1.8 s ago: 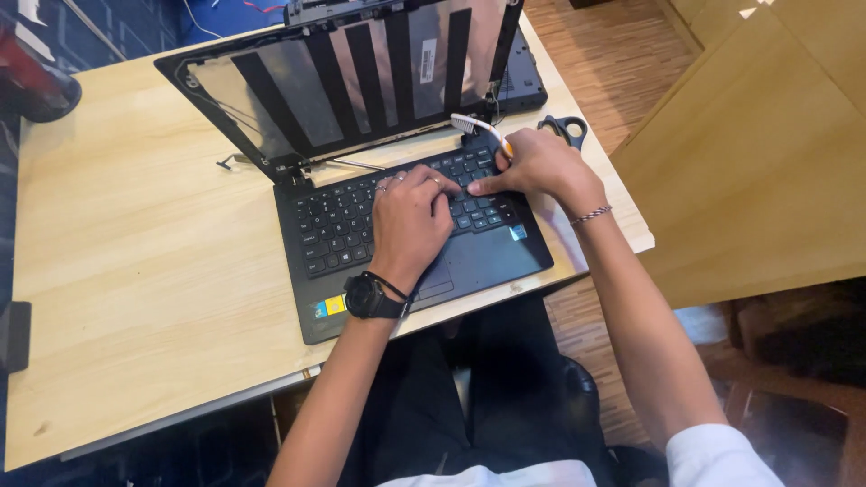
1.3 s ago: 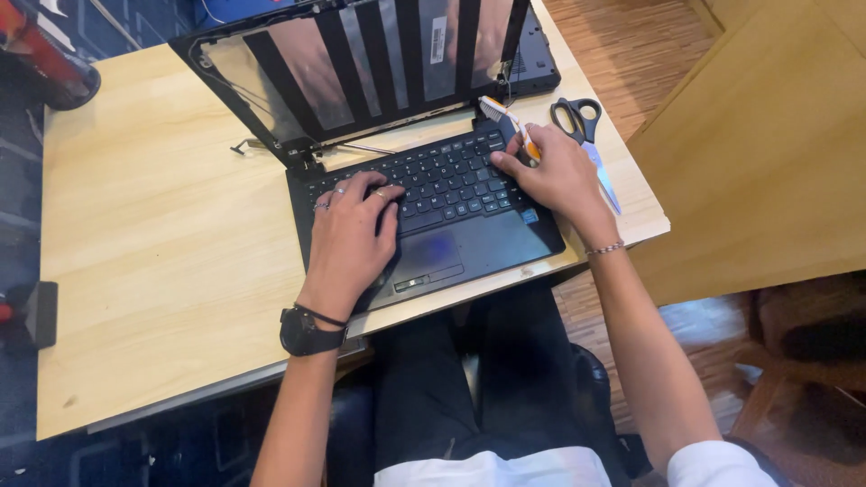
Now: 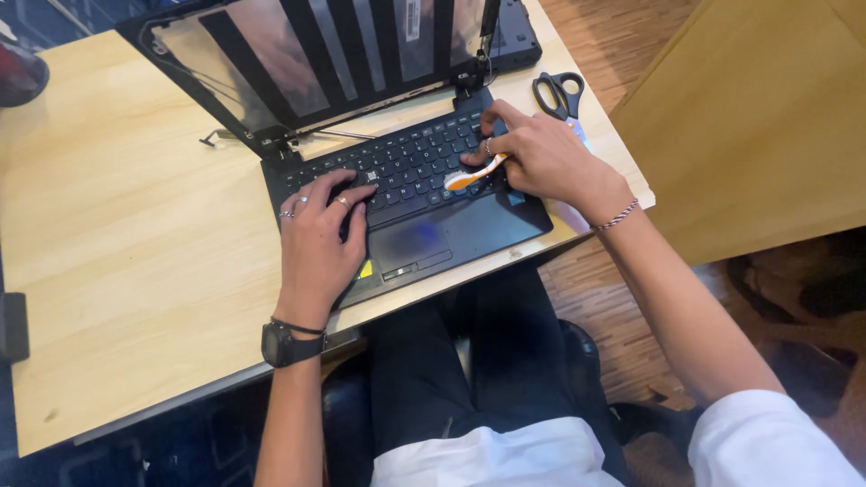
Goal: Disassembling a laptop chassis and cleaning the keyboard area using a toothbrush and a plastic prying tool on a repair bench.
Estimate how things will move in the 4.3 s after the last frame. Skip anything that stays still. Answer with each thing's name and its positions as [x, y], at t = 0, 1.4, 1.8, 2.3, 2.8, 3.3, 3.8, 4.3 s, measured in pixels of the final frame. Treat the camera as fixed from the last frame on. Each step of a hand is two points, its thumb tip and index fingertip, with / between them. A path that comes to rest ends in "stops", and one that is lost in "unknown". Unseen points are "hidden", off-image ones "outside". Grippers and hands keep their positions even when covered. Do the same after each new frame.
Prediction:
orange and white toothbrush: [498, 161] [514, 187] [503, 188] [512, 182] [527, 184] [525, 175] [545, 164] [546, 165]
left hand: [359, 207]/[374, 192] [360, 208]/[373, 199] [360, 209]/[372, 199] [362, 206]/[373, 197] [448, 182]/[452, 170] [460, 249]/[435, 198] [422, 218]/[422, 199] [451, 207]/[449, 194]
right hand: [510, 161]/[488, 170] [504, 147]/[467, 170] [500, 162]/[478, 169] [505, 162]/[471, 165] [519, 159]/[489, 153] [533, 157]/[508, 152] [552, 149]/[523, 140] [545, 140]/[524, 138]

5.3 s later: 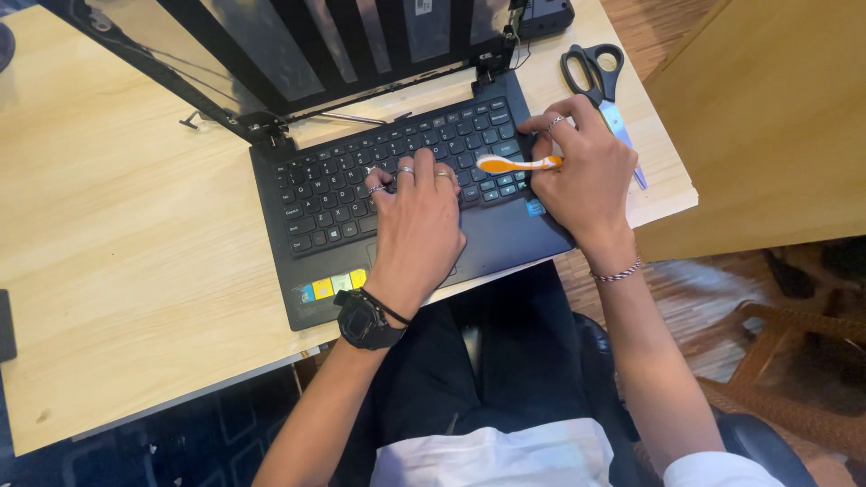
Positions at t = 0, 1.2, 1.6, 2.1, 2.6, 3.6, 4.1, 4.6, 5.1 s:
orange and white toothbrush: [541, 164] [545, 161] [524, 228] [515, 216] [513, 225] [569, 126] [569, 133] stops
left hand: [435, 204]/[444, 190] [418, 205]/[415, 208] [405, 216]/[410, 221] [394, 226]/[414, 209] [397, 224]/[412, 214] [453, 198]/[450, 196] [448, 199]/[442, 159] [476, 194]/[435, 110] [401, 207]/[413, 185]
right hand: [544, 136]/[521, 135] [523, 181]/[543, 137] [531, 241]/[486, 185] [510, 237]/[482, 174] [508, 246]/[480, 182] [565, 138]/[555, 122] [561, 136]/[555, 124] [560, 137]/[552, 123] [563, 144]/[555, 129]

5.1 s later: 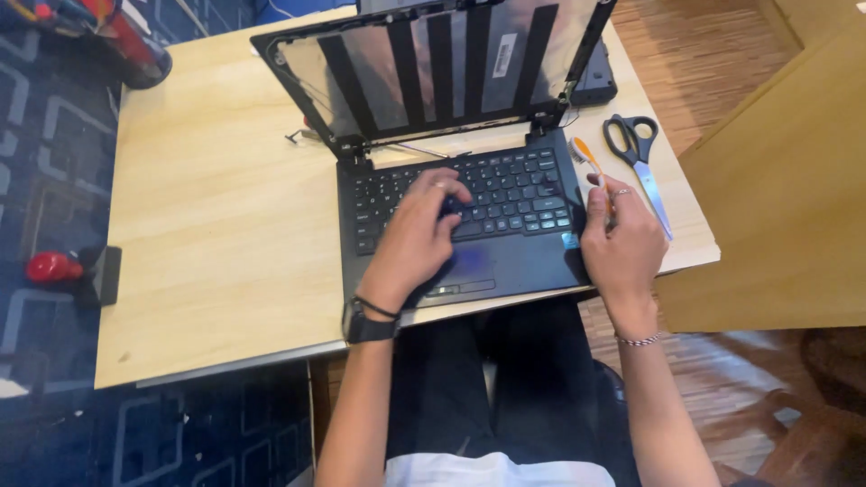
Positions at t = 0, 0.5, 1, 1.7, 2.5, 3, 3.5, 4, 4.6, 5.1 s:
orange and white toothbrush: [602, 187] [605, 183] [608, 180] [484, 230] [438, 233] [450, 232] [455, 243] [459, 251] [470, 253] [567, 175]
left hand: [456, 222]/[469, 204] [390, 244]/[401, 232] [392, 244]/[399, 231] [386, 250]/[394, 238] [378, 256]/[394, 243] [400, 257]/[400, 245] [395, 268]/[392, 260] [391, 267]/[391, 260] [392, 267]/[394, 258] [384, 249]/[381, 252]
right hand: [597, 190]/[592, 178] [600, 190]/[590, 182] [603, 188]/[594, 182] [485, 244]/[471, 207] [446, 245]/[410, 220] [451, 241]/[426, 220] [454, 257]/[422, 225] [457, 268]/[426, 232] [462, 264]/[440, 228] [568, 176]/[556, 151]

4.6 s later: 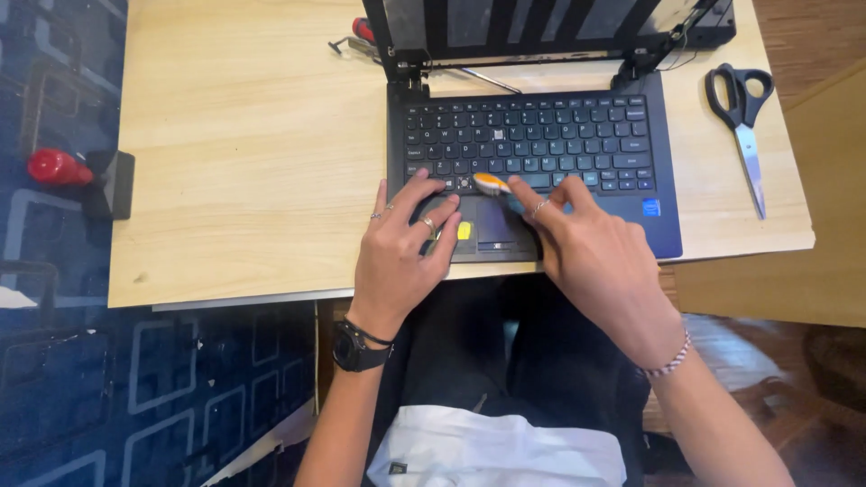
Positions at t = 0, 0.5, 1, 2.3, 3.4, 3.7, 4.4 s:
orange and white toothbrush: [545, 212] [683, 132] [714, 136] [702, 134] [701, 140] [702, 138] [533, 199]
left hand: [455, 218]/[459, 208] [447, 196]/[443, 200] [471, 175]/[465, 165] [487, 211]/[463, 182] [443, 187]/[443, 176] [426, 194]/[441, 182] [415, 180]/[419, 188]
right hand: [534, 224]/[512, 180] [679, 134]/[682, 100] [707, 136]/[719, 106] [700, 138]/[708, 106] [699, 138]/[702, 107] [699, 139]/[701, 106] [539, 220]/[502, 181]

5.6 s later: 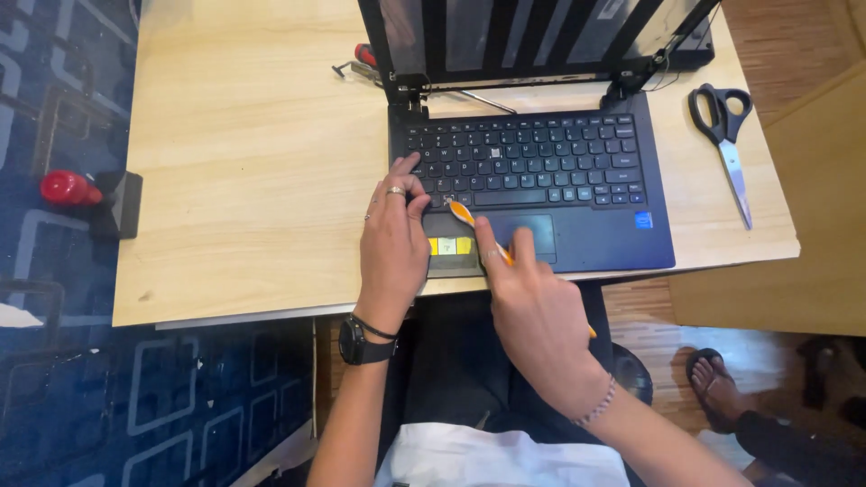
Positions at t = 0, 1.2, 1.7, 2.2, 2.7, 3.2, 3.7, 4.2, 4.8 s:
orange and white toothbrush: [507, 257] [671, 170] [667, 167] [667, 164] [666, 169] [666, 166] [665, 167] [632, 181] [472, 227]
left hand: [426, 195]/[428, 194] [452, 196]/[447, 185] [450, 201]/[425, 151] [407, 205]/[428, 192] [426, 209]/[429, 199] [411, 227]/[427, 195] [406, 223]/[429, 208] [416, 207]/[426, 210] [393, 209]/[406, 208]
right hand: [508, 283]/[484, 224] [668, 172]/[672, 139] [666, 173]/[668, 141] [669, 174]/[671, 142] [667, 176]/[669, 145] [666, 174]/[669, 142] [667, 174]/[667, 143] [637, 201]/[620, 157] [496, 252]/[454, 198]

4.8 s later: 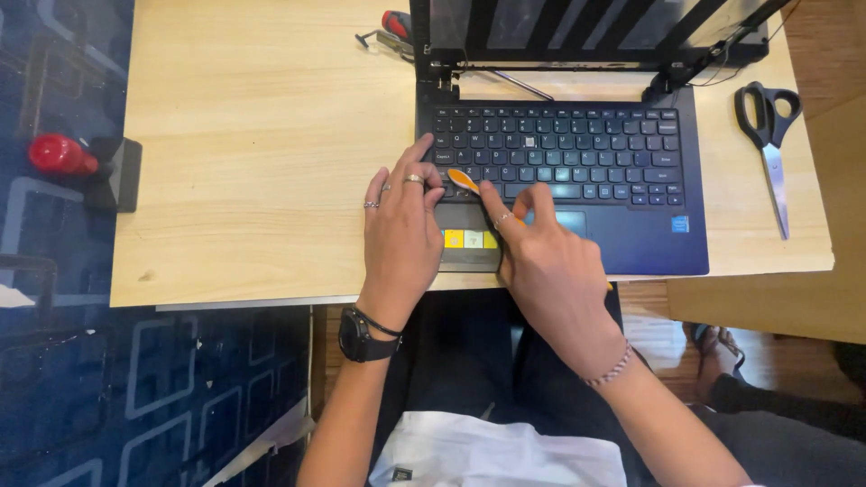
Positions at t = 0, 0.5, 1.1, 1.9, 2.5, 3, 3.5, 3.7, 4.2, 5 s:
orange and white toothbrush: [503, 219] [518, 232] [520, 232] [527, 249] [662, 188] [653, 189] stops
left hand: [421, 195]/[436, 195] [427, 192]/[439, 196] [462, 202]/[459, 209] [455, 194]/[452, 200] [465, 189]/[461, 182] [461, 190]/[457, 112] [460, 191]/[459, 119] [452, 189]/[465, 131] stops
right hand: [527, 247]/[488, 188] [528, 253]/[498, 201] [521, 243]/[498, 218] [523, 257]/[503, 226] [666, 201]/[661, 168] [656, 198]/[655, 167] [651, 201]/[653, 169] [655, 201]/[650, 194] [656, 202]/[652, 175] [656, 203]/[649, 203]

